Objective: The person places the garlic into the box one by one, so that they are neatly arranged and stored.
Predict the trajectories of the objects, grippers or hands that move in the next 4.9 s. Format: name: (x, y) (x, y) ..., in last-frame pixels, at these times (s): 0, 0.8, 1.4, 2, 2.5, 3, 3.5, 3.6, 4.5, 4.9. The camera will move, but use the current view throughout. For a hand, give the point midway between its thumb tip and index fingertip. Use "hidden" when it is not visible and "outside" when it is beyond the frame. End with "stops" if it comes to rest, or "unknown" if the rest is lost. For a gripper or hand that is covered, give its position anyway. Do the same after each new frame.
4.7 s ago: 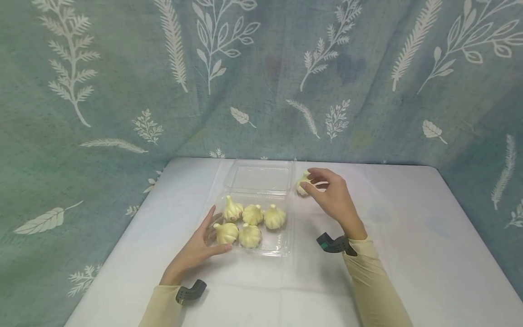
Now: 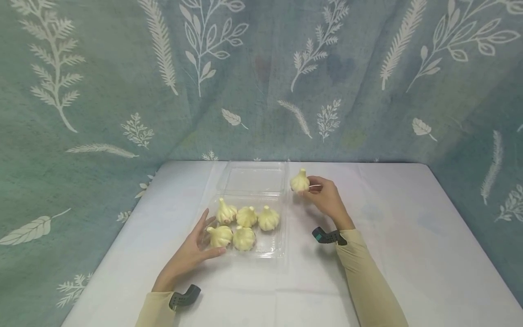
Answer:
garlic bulb: (300, 183) (292, 182) (284, 186) (272, 201) (265, 214) (263, 223) (263, 229) (262, 229) (262, 236) (262, 239)
right hand: (292, 186) (285, 185) (278, 189) (265, 203) (259, 215) (256, 225) (256, 231) (257, 232) (258, 240) (260, 243)

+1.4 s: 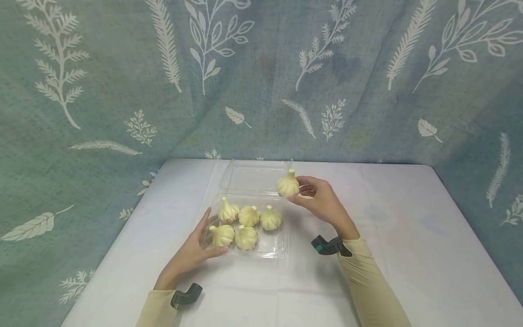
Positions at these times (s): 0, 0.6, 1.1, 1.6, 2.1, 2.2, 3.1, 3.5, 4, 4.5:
garlic bulb: (288, 186) (275, 200) (268, 214) (266, 222) (267, 229) (266, 229) (266, 236) (266, 238) stops
right hand: (281, 189) (269, 202) (262, 215) (260, 224) (259, 231) (260, 232) (261, 240) (263, 243) stops

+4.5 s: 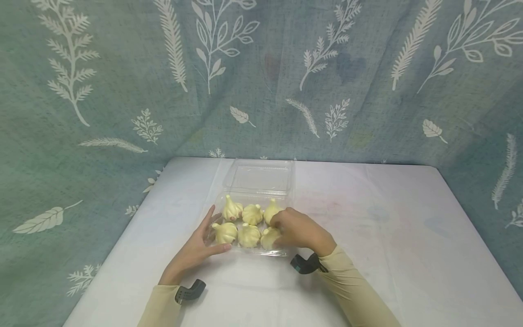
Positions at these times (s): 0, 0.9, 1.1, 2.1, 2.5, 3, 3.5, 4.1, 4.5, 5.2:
left hand: (213, 224) (212, 223) (212, 224) (190, 183) (194, 175) (206, 179) (214, 178) stops
right hand: (268, 240) (274, 207) (277, 204) (298, 171) (297, 173) (291, 179) (285, 183) stops

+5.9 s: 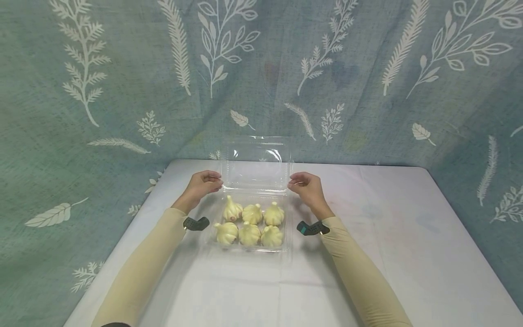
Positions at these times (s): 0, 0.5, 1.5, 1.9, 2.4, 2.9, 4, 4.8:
clear plastic box with hinged lid: (254, 197) (254, 200) (249, 214) (248, 218) (248, 220) stops
left hand: (212, 179) (210, 182) (205, 186) (205, 191) (203, 194) (203, 203) (200, 215) (197, 225)
right hand: (280, 182) (280, 186) (279, 197) (280, 200) (280, 202) (278, 207) (278, 222) (277, 227)

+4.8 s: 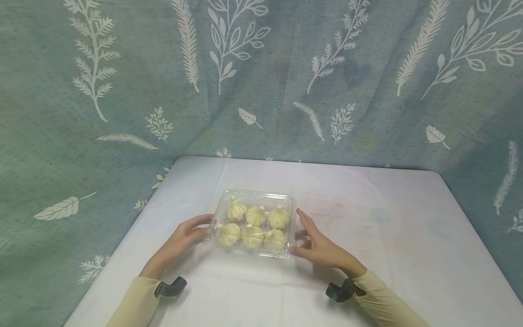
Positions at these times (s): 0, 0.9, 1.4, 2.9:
left hand: (202, 223) (200, 243) stops
right hand: (283, 228) (282, 257) stops

